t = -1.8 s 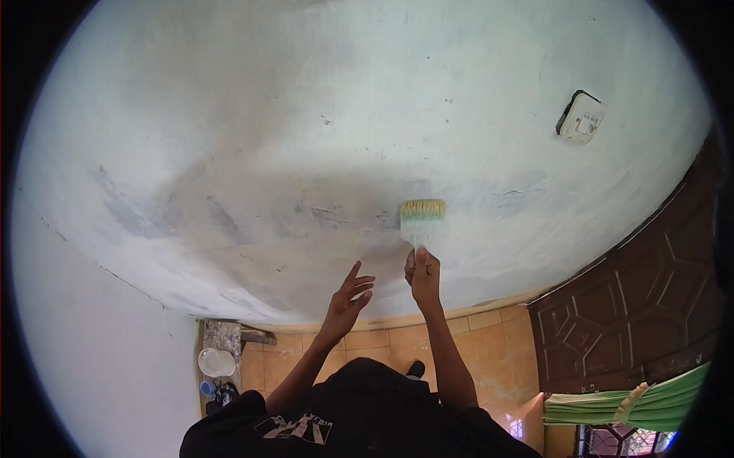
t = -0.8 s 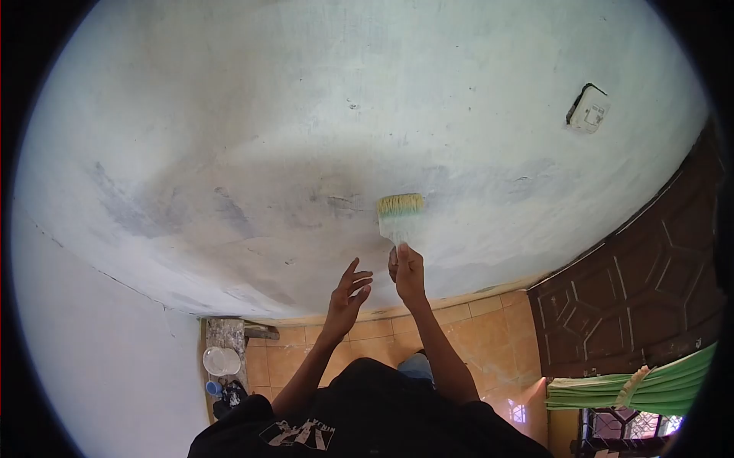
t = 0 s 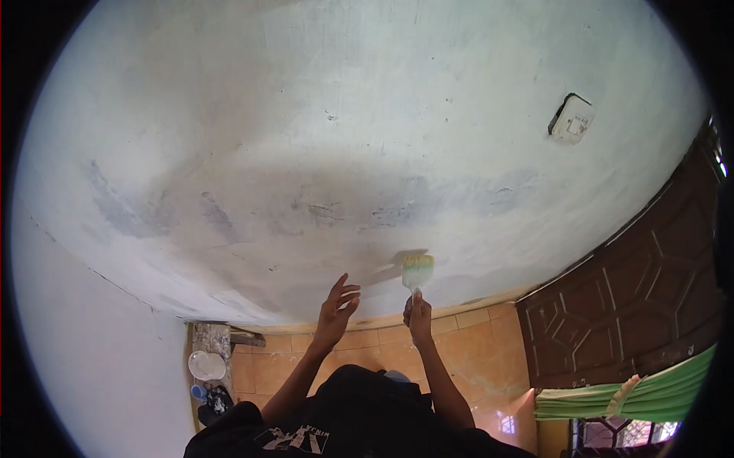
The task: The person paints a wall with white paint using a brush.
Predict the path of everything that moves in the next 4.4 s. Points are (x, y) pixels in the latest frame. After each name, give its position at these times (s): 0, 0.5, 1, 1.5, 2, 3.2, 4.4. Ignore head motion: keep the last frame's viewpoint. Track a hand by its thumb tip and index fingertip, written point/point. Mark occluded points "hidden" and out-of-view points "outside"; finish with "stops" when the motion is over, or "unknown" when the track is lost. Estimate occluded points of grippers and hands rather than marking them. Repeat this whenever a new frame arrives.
wide paintbrush with yellow-green bristles: (417, 274) (424, 277) (413, 283) (407, 289) (396, 294) (297, 337) (180, 362)
left hand: (358, 297)/(347, 273) (383, 298)/(368, 274) (374, 300)/(360, 276) (375, 305)/(359, 284) (369, 318)/(362, 303) (255, 366)/(256, 354) (186, 391)/(187, 387)
right hand: (420, 286)/(413, 307) (427, 291)/(422, 311) (420, 297)/(415, 317) (413, 300)/(410, 319) (402, 307)/(402, 323) (305, 359)/(306, 371) (187, 375)/(191, 379)

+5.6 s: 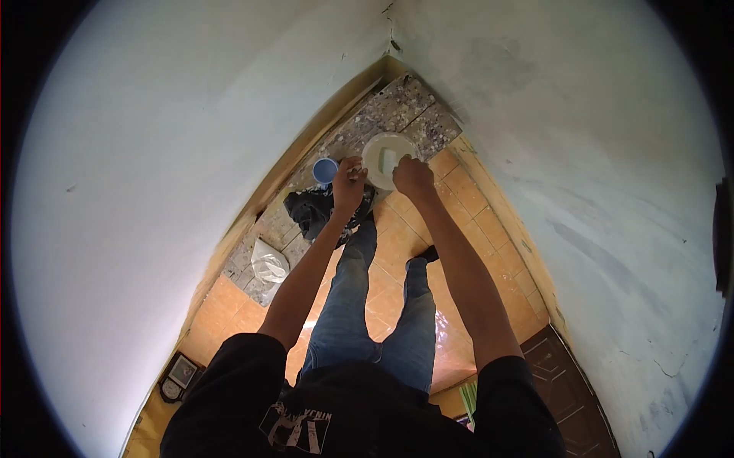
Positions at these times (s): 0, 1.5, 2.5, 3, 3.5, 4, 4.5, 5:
wide paintbrush with yellow-green bristles: (391, 164) (386, 160) (384, 158) (387, 158) (388, 165) (378, 161) (386, 165) (436, 201)
left hand: (363, 171)/(358, 159) (365, 170)/(360, 160) (363, 169)/(356, 158) (364, 168)/(357, 157) (365, 169)/(360, 155) (363, 169)/(360, 155) (363, 170)/(360, 158) (361, 220)/(362, 215)
right hand: (395, 169)/(407, 165) (392, 163)/(397, 163) (394, 158)/(397, 156) (395, 163)/(403, 160) (396, 179)/(407, 181) (386, 164)/(400, 163) (398, 173)/(411, 174) (443, 236)/(431, 238)

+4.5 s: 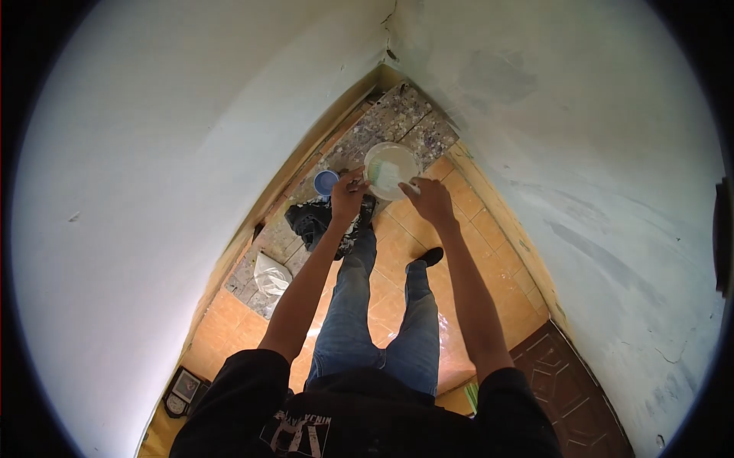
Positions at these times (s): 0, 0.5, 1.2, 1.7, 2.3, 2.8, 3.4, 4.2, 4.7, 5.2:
wide paintbrush with yellow-green bristles: (389, 176) (442, 213) (570, 374) (626, 413) hidden hidden hidden hidden hidden hidden
left hand: (366, 182)/(362, 170) (366, 232)/(366, 227) (537, 284)/(537, 267) (550, 375)/(551, 362) unknown
right hand: (402, 185)/(413, 184) (450, 246)/(438, 248) (545, 397)/(531, 394) (604, 425)/(601, 420) unknown

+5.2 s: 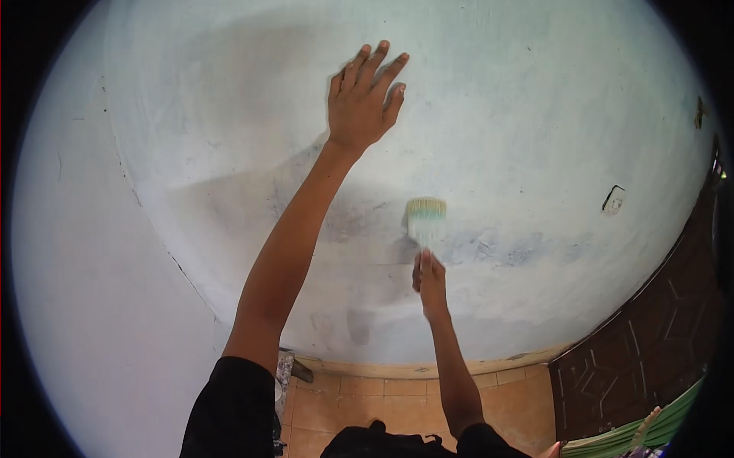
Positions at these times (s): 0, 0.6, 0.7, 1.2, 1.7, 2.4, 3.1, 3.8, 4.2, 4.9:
wide paintbrush with yellow-green bristles: (427, 224) (409, 214) (419, 190) (426, 207) (430, 219) (439, 155) (431, 223) (440, 187) (425, 231) (442, 161)
left hand: (396, 84)/(404, 59) (380, 81)/(390, 53) (376, 80)/(386, 53) (376, 80)/(387, 54) (378, 80)/(388, 53) (378, 81)/(388, 55) stops
right hand: (426, 251)/(416, 266) (413, 241)/(403, 261) (418, 223)/(408, 243) (428, 237)/(417, 256) (434, 246)/(427, 270) (445, 181)/(437, 212) (434, 244)/(429, 269) (441, 219)/(430, 243) (428, 255)/(418, 281) (444, 193)/(434, 222)

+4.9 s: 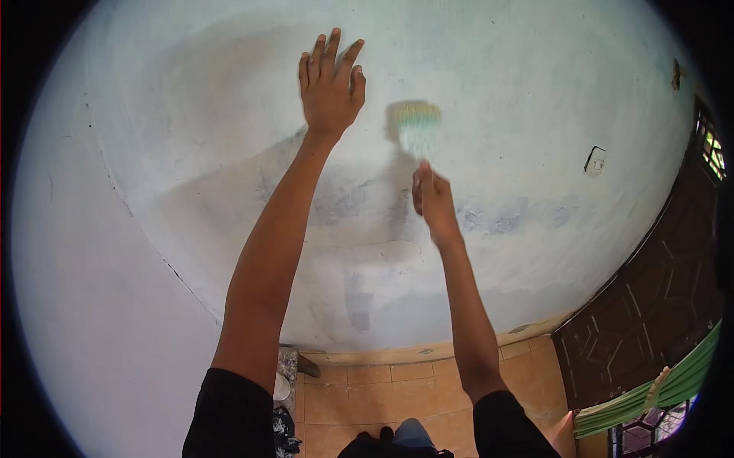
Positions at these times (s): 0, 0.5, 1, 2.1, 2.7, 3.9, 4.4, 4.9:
wide paintbrush with yellow-green bristles: (420, 132) (435, 135) (446, 159) (453, 135) (467, 109) (462, 132) (476, 131) (488, 144)
right hand: (425, 161)/(419, 191) (444, 164)/(436, 195) (450, 188)/(444, 214) (462, 162)/(456, 191) (478, 148)/(461, 163) (469, 162)/(458, 186) (480, 157)/(469, 179) (489, 172)/(480, 191)

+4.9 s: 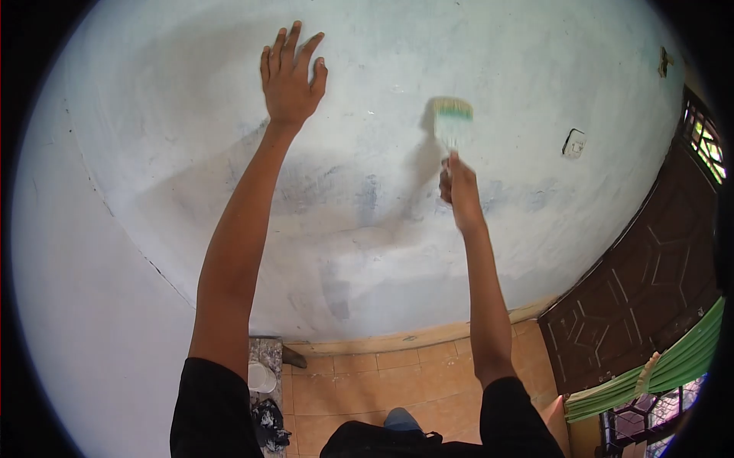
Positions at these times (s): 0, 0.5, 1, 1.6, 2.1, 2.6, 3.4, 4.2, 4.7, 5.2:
wide paintbrush with yellow-green bristles: (453, 126) (468, 135) (457, 162) (454, 138) (445, 166) (429, 182) (458, 126) (433, 212) (430, 224) (418, 240)
right hand: (455, 154)/(446, 174) (471, 160)/(463, 185) (458, 187)/(451, 208) (457, 164)/(451, 187) (451, 193)/(446, 212) (436, 205)/(429, 226) (467, 149)/(458, 171) (441, 227)/(435, 246) (435, 243)/(431, 260) (421, 257)/(417, 275)

